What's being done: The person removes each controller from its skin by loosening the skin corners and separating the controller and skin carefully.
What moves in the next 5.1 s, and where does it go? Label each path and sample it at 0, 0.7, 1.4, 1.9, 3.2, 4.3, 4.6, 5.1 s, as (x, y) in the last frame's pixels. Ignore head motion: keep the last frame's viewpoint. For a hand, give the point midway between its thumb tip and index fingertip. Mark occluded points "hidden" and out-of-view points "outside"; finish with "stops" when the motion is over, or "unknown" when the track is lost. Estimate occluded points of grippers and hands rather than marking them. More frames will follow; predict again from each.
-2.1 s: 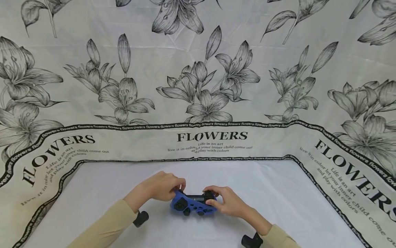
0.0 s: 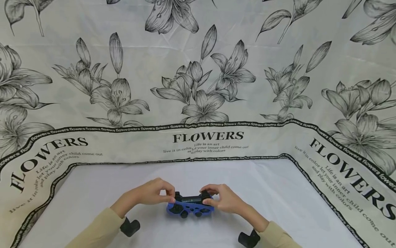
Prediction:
left hand: (179, 201) (174, 207) (170, 213) (168, 216) (174, 209) stops

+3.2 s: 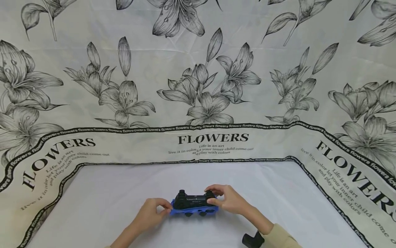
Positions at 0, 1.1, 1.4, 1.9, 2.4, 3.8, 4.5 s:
left hand: (179, 209) (179, 208) (180, 208) (179, 207) (182, 195) (186, 192) (185, 192)

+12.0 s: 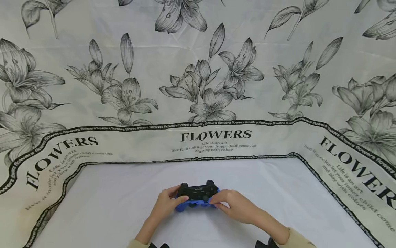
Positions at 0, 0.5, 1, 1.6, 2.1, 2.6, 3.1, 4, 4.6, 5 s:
blue silicone controller skin: (197, 203) (193, 202) (189, 205) (187, 203) (188, 205) (186, 206) (187, 208) (197, 206) stops
left hand: (191, 190) (192, 190) (191, 191) (191, 191) (190, 191) (191, 190) (191, 191) (190, 192) (187, 196) (183, 198)
right hand: (218, 203) (201, 202) (202, 202) (200, 200) (199, 205) (199, 207) (201, 209) (210, 201) (223, 191) (224, 191)

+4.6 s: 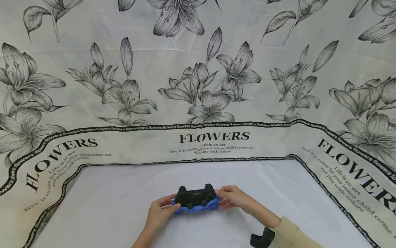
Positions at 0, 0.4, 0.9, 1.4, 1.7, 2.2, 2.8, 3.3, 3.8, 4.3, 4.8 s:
right hand: (221, 193) (222, 193) (223, 194) (223, 197) (224, 196) (222, 197) (223, 200) stops

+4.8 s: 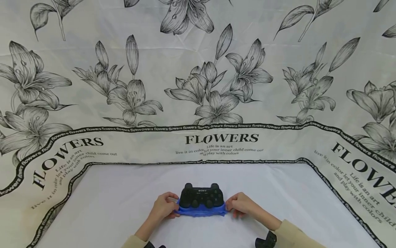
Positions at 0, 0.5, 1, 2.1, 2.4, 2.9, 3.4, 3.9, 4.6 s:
left hand: (185, 203) (185, 206) (183, 207) (189, 213) (190, 211) (190, 212) (190, 212) (189, 211) (186, 206)
right hand: (231, 207) (233, 209) (233, 213) (227, 209) (227, 209) (227, 212) (228, 210) (228, 212) (224, 204)

